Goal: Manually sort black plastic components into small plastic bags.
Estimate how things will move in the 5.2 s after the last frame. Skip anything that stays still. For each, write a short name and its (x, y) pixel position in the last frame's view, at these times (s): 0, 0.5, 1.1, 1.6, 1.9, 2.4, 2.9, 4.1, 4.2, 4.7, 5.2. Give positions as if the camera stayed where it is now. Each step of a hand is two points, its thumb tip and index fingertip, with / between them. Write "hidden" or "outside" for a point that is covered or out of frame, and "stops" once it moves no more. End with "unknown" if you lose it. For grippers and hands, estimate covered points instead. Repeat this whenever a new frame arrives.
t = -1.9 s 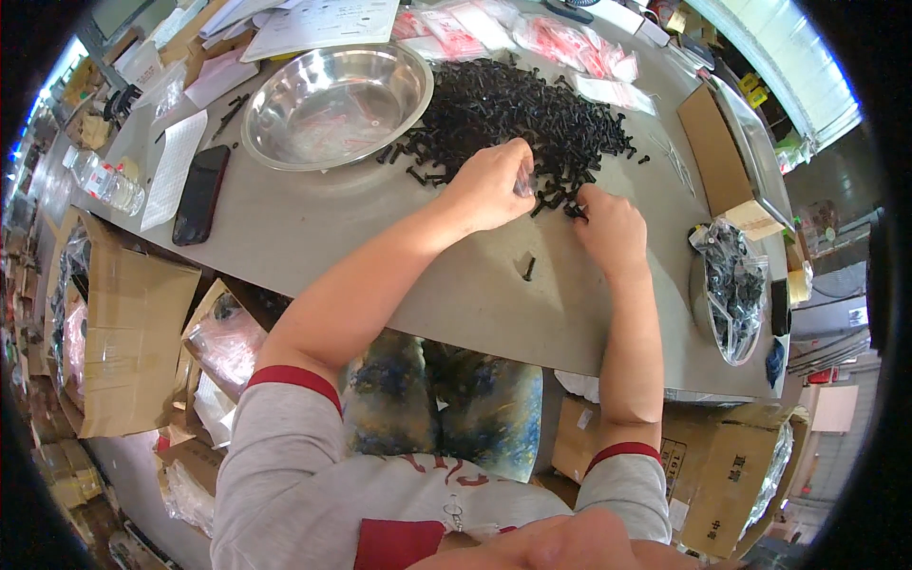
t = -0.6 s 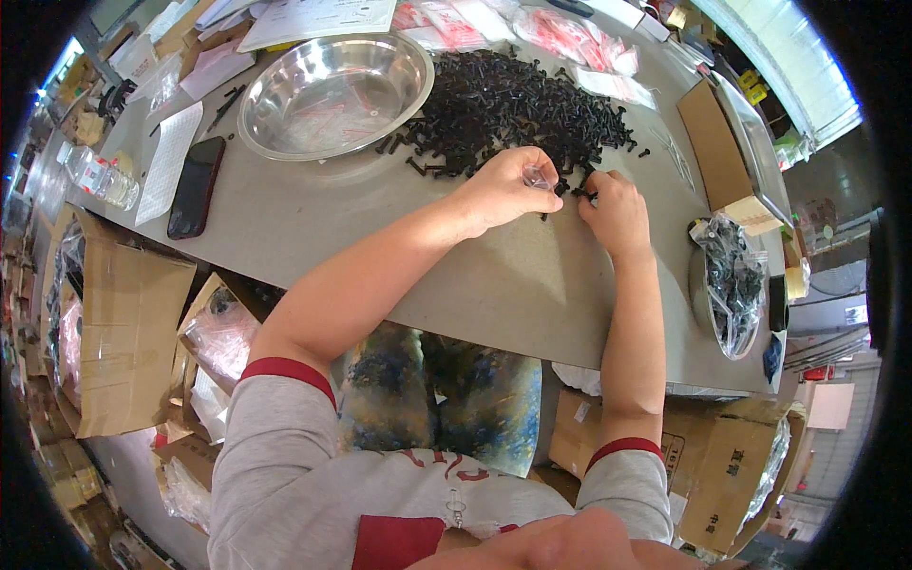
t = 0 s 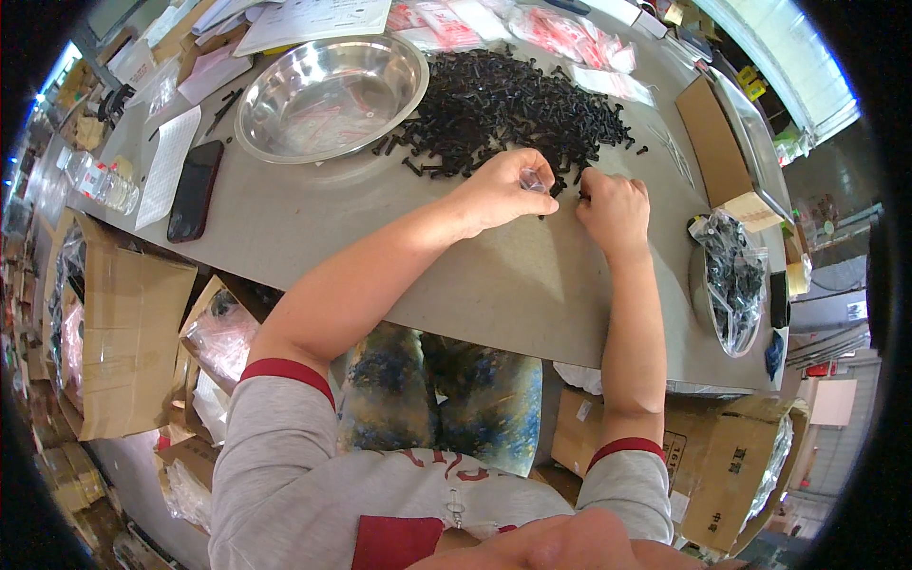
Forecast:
small clear zip bag: (532, 181) (534, 182) (533, 180) (511, 152) (513, 152) (538, 188) (518, 148) (538, 200) (537, 203) (534, 184) (535, 192)
small bunch of black screws: (584, 197) (594, 191) (570, 236) (528, 200) hidden hidden hidden hidden hidden hidden hidden
left hand: (554, 208)/(546, 189) (559, 209)/(550, 180) (555, 205)/(550, 180) (541, 161)/(532, 139) (539, 161)/(531, 141) (559, 212)/(557, 183) (546, 158)/(536, 136) (553, 219)/(557, 178) (551, 218)/(555, 177) (547, 211)/(546, 161) (551, 215)/(560, 152)
right hand: (590, 199)/(592, 193) (595, 196)/(596, 185) (574, 250)/(570, 233) (541, 205)/(544, 203) (528, 201)/(527, 195) (568, 178)/(572, 157) (571, 199)/(556, 174) (550, 203)/(553, 189) (550, 201)/(554, 187) (565, 183)/(564, 170) (556, 199)/(555, 187)

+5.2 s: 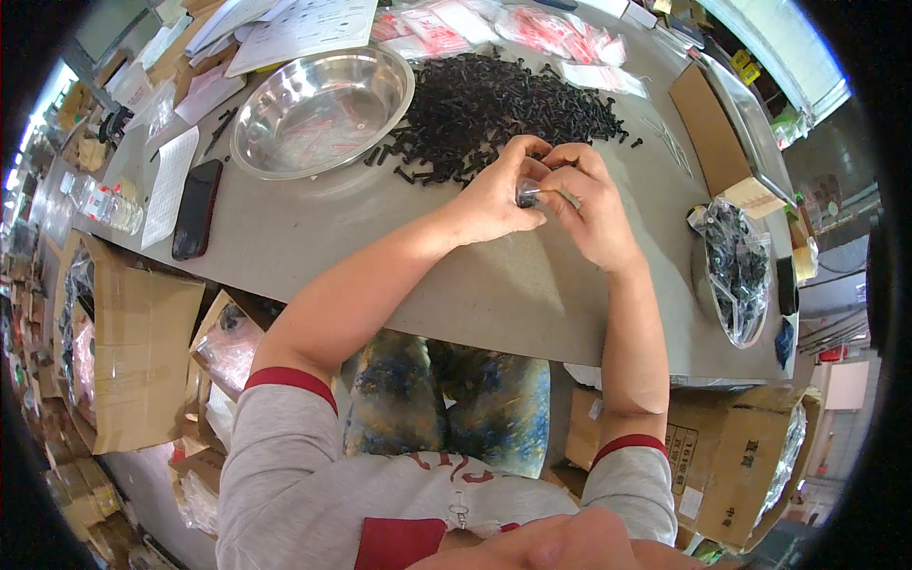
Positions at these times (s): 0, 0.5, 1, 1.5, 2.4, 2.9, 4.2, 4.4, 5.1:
small clear zip bag: (527, 192) (542, 185) (541, 203) (558, 179) (720, 232) hidden hidden hidden hidden
left hand: (545, 214)/(550, 151) (560, 213)/(560, 179) (545, 178)/(540, 183) (530, 162)/(530, 164) (531, 158)/(524, 143) (371, 129)/(380, 100) (521, 156)/(520, 157) (518, 170)/(516, 170) (533, 174)/(535, 174)
right hand: (548, 198)/(546, 187) (562, 190)/(562, 184) (555, 188)/(562, 184) (582, 183)/(587, 189) (706, 246)/(716, 226) (728, 272)/(731, 252) (564, 171)/(578, 148) (562, 174)/(577, 145) (552, 182)/(564, 164)

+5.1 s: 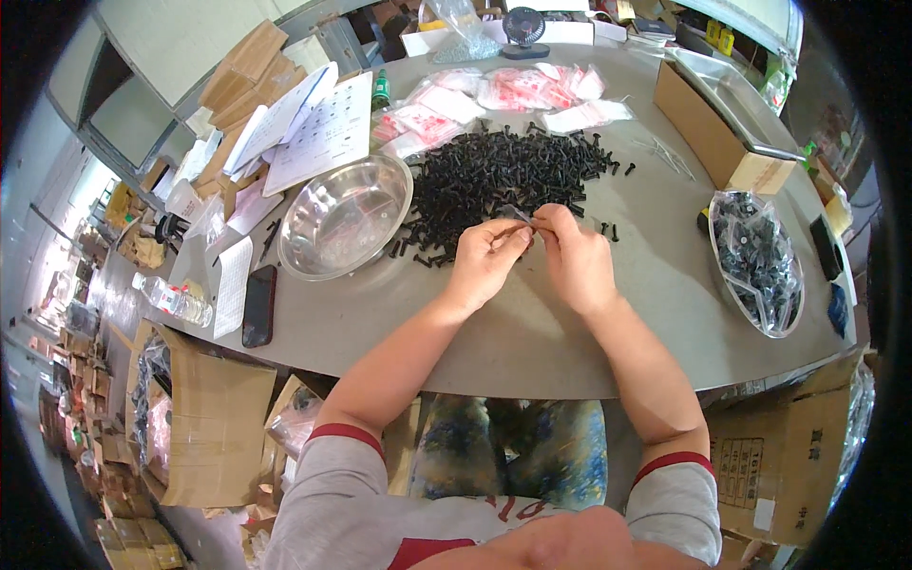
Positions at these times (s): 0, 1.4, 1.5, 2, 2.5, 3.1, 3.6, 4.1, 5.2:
small clear zip bag: (516, 218) (518, 233) (506, 241) (489, 230) (505, 238) (514, 247) (523, 252) (528, 250) (542, 258)
small bunch of black screws: hidden hidden hidden hidden hidden (611, 227) (574, 233) hidden hidden
left hand: (526, 233)/(531, 233) (503, 220)/(508, 227) (501, 206)/(509, 215) (473, 188)/(466, 218) (517, 248)/(509, 232) (531, 263)/(521, 233) (541, 272)/(535, 243) (552, 268)/(543, 244) (560, 275)/(554, 247)
right hand: (544, 236)/(547, 217) (534, 256)/(528, 246) (527, 270)/(521, 258) (541, 258)/(513, 248) (595, 212)/(590, 202) (611, 223)/(621, 209) (581, 239)/(579, 220) (566, 213)/(566, 201) (582, 221)/(583, 208)

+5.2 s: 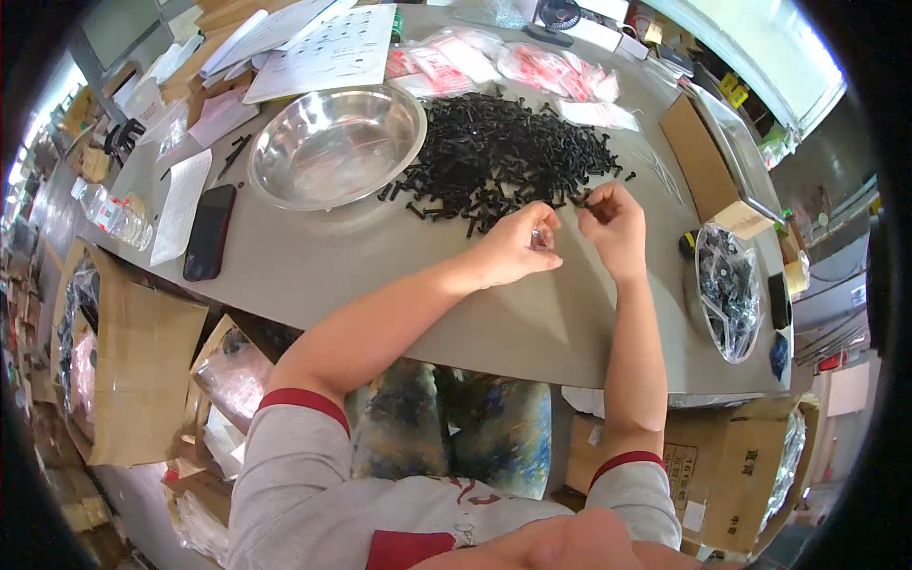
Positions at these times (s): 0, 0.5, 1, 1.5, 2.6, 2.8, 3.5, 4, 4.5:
small bunch of black screws: hidden hidden (586, 210) (584, 208) (571, 216) (569, 217) hidden hidden hidden
right hand: (585, 213)/(591, 201) (591, 205)/(597, 183) (585, 216)/(583, 201) (583, 214)/(584, 196) (571, 221)/(578, 213) (573, 226)/(578, 216) (557, 240)/(556, 226) (554, 246)/(551, 223) (556, 238)/(559, 225)

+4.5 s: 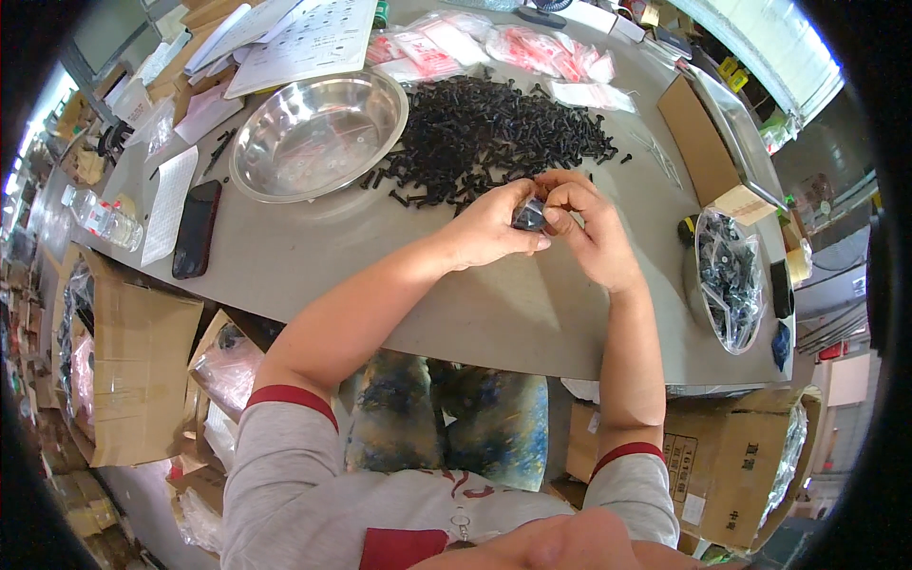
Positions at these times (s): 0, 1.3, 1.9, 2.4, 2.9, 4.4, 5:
small clear zip bag: (529, 215) (539, 221) (533, 225) (636, 195) hidden hidden hidden
small clear zip bag: hidden hidden hidden hidden hidden (525, 162) (505, 166)
left hand: (548, 245)/(550, 205) (539, 207)/(539, 194) (528, 206)/(526, 208) (524, 184)/(518, 173) (511, 158)/(502, 141) (515, 183)/(511, 179) (511, 185)/(514, 189)
right hand: (544, 223)/(547, 209) (550, 217)/(557, 210) (545, 213)/(549, 207) (666, 198)/(666, 187) (751, 317)/(753, 316) (546, 167)/(545, 170) (522, 197)/(534, 188)

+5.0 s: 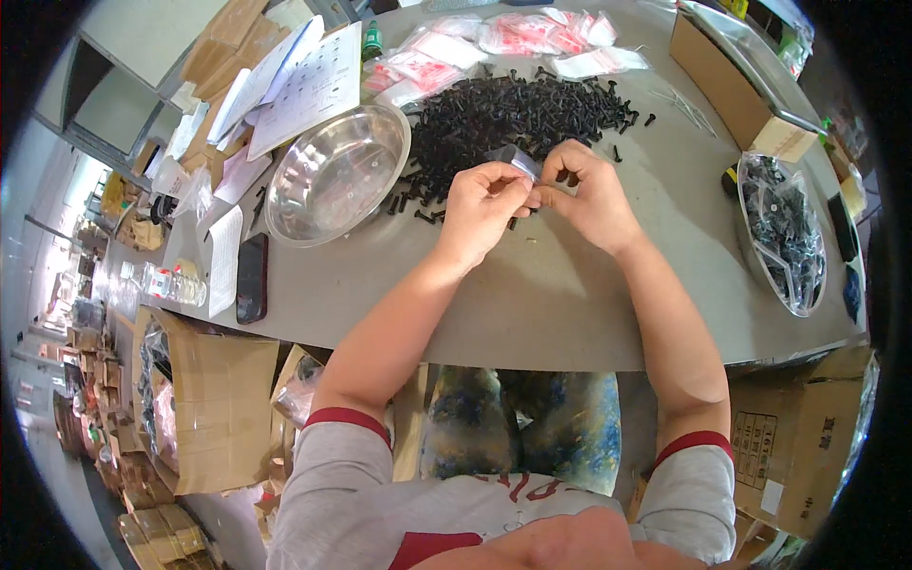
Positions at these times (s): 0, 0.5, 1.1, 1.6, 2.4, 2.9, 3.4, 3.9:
small clear zip bag: (516, 162) (511, 178) (518, 178) (497, 180) (477, 151) (501, 169) (524, 191) (485, 194)
left hand: (526, 180)/(533, 182) (509, 193)/(505, 192) (506, 192)/(505, 197) (477, 132)/(488, 156) (510, 166)/(476, 141) (523, 188)/(508, 174) (542, 213)/(533, 187) (494, 142)/(493, 143)
right hand: (541, 189)/(550, 177) (548, 188)/(534, 181) (550, 187)/(534, 179) (535, 206)/(520, 198) (538, 223)/(527, 209) (545, 207)/(552, 201) (537, 197)/(533, 182) (573, 178)/(563, 159)

